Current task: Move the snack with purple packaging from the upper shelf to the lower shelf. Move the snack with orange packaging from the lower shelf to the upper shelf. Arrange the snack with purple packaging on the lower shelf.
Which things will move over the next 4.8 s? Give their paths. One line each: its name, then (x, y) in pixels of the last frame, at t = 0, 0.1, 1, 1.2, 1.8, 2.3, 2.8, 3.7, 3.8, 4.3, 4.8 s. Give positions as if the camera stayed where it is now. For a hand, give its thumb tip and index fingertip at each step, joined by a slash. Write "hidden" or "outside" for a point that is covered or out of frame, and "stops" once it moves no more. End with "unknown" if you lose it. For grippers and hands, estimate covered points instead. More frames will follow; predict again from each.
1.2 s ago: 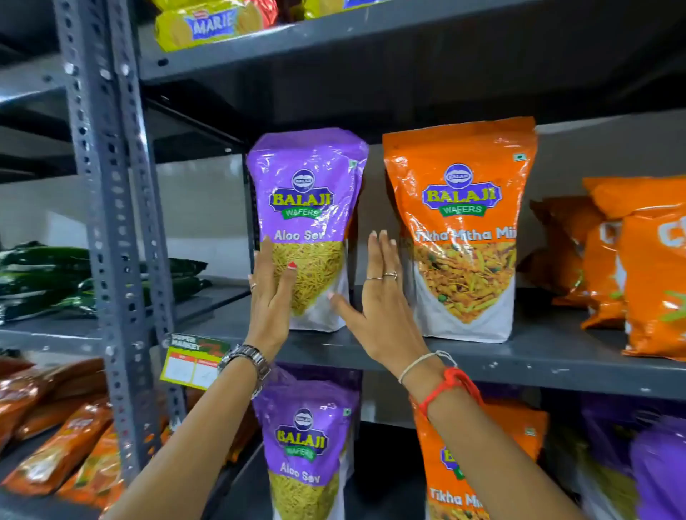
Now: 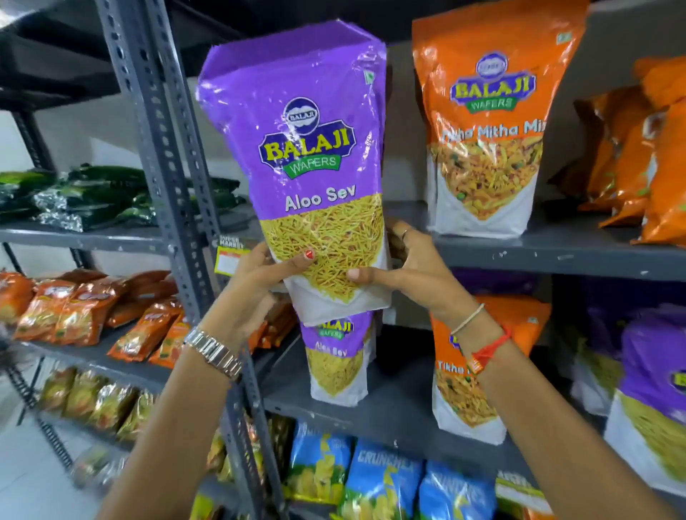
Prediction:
purple Balaji Aloo Sev pouch: (308, 177) (315, 222) (387, 348) (397, 339) (353, 321) (353, 321) (353, 321) (353, 321) (353, 321) (353, 321) (384, 344)
orange Balaji Tikha Mitha Mix pouch: (480, 367) (480, 367) (480, 367) (480, 367) (474, 350) (479, 361) (438, 273) (318, 132) (319, 139) (329, 201) (329, 201)
left hand: (320, 269)/(309, 241) (327, 306)/(315, 275) (397, 407)/(354, 389) (403, 395)/(357, 378) (470, 408)/(432, 378) (466, 427)/(440, 393) (402, 347)/(384, 306) (303, 187)/(297, 172) (303, 192)/(298, 180) (286, 205)/(265, 196) (361, 378)/(354, 368)
right hand: (349, 278)/(362, 232) (357, 317)/(363, 268) (409, 411)/(406, 375) (414, 404)/(419, 378) (473, 416)/(508, 392) (489, 437)/(514, 419) (432, 366)/(464, 342) (320, 190)/(342, 180) (320, 196)/(343, 186) (360, 229)/(375, 208) (403, 368)/(430, 363)

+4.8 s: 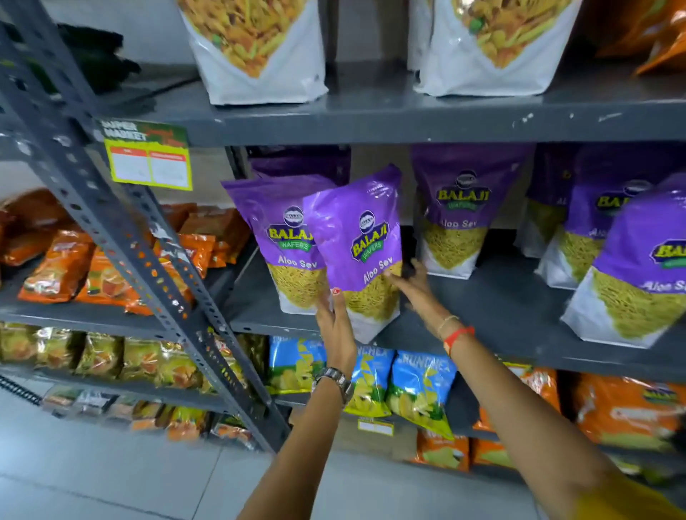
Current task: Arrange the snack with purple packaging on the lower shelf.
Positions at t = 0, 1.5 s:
purple Balaji Aloo Sev pouch: (362, 252) (476, 241)
left hand: (338, 291)/(327, 280) (429, 265)/(427, 267)
right hand: (381, 272)/(405, 262) (470, 275)/(486, 273)

